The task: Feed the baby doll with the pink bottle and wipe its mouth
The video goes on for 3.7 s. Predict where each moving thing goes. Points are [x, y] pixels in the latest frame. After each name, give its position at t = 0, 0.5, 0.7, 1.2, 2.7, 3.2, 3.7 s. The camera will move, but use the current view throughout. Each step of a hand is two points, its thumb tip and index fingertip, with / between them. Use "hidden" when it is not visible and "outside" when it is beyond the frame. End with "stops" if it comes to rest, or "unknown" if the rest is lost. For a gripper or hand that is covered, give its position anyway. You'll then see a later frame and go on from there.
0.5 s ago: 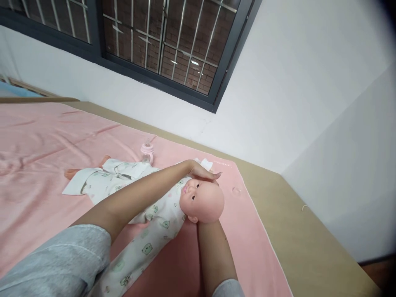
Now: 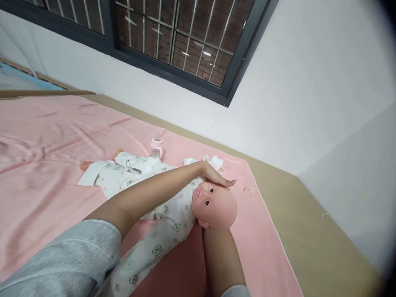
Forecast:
baby doll in white printed pajamas: [164, 198] [162, 194] [159, 191] [160, 192] [161, 190] [161, 194] [161, 199]
pink baby bottle: [157, 148] [157, 148] [157, 148] [156, 147] [178, 140] [183, 179] [184, 182]
left hand: [237, 192]/[233, 201] [229, 160]/[224, 161] [176, 129]/[174, 130] [159, 151]/[158, 142] [178, 144]/[180, 134] [174, 183]/[195, 172] [173, 184]/[195, 177]
right hand: [186, 196]/[195, 186] [195, 214]/[194, 205] [198, 223]/[196, 220] [210, 225]/[203, 223] [208, 228]/[205, 223] unknown

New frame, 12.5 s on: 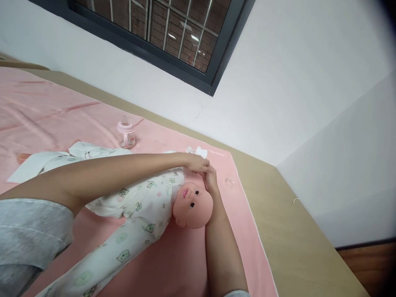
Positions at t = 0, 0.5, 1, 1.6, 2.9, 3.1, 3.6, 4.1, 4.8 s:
white wipe: [201, 153] [199, 156] [192, 167] [186, 163] [176, 186] [174, 189] [178, 191] [178, 190] [180, 186]
left hand: [212, 173]/[205, 174] [196, 147]/[194, 137] [193, 162]/[203, 154] [185, 167]/[183, 167] unknown
right hand: [203, 164]/[200, 161] [206, 158]/[205, 158] [197, 162]/[202, 159] [197, 156]/[199, 150] [203, 164]/[205, 156] [198, 170]/[199, 164] [196, 172]/[197, 169] [199, 170]/[199, 169] [200, 169]/[199, 169]

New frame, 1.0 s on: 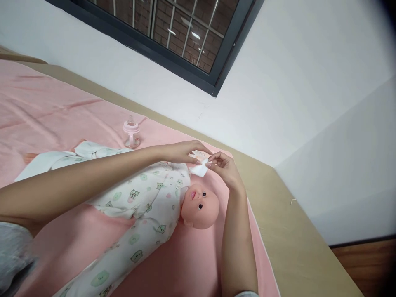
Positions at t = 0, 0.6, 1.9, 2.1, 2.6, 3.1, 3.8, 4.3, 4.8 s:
white wipe: [200, 168] [195, 165] [185, 187] [184, 191] [187, 192] [188, 192] [188, 188] [190, 183] [193, 183]
left hand: [201, 164]/[210, 156] [194, 169]/[192, 169] unknown
right hand: [206, 164]/[210, 161] [207, 158]/[208, 152] [208, 165]/[210, 157] [203, 170]/[204, 165] [201, 172]/[201, 169] [204, 170]/[203, 170] stops

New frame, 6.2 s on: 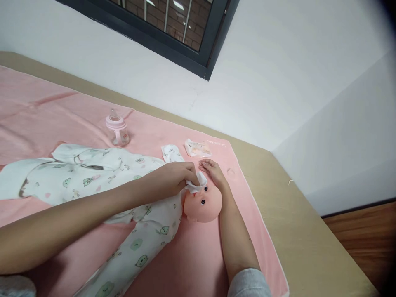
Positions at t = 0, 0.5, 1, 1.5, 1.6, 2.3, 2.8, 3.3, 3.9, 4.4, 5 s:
white wipe: [197, 182] [195, 180] [190, 185] [190, 188] [190, 188] [191, 187] [190, 183] [191, 178] [193, 178] [194, 178] [198, 184]
left hand: [181, 181]/[195, 192] [181, 178]/[193, 188] [173, 185]/[173, 188] [178, 190]/[174, 190] [182, 192]/[175, 191] [185, 189]/[181, 194] [186, 186]/[179, 190] [186, 183]/[186, 188] [186, 181]/[191, 187] [179, 179]/[195, 186] [182, 182]/[199, 193]

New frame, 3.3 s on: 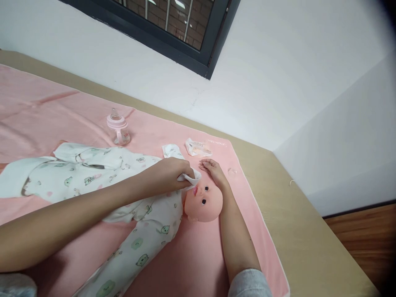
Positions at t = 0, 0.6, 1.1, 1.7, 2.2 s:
white wipe: [192, 177] [194, 178] [194, 178] [198, 183] [198, 182]
left hand: [187, 182]/[186, 187] [186, 180]/[191, 186] [180, 178]/[195, 185] [183, 181]/[199, 192] [183, 180]/[196, 190]

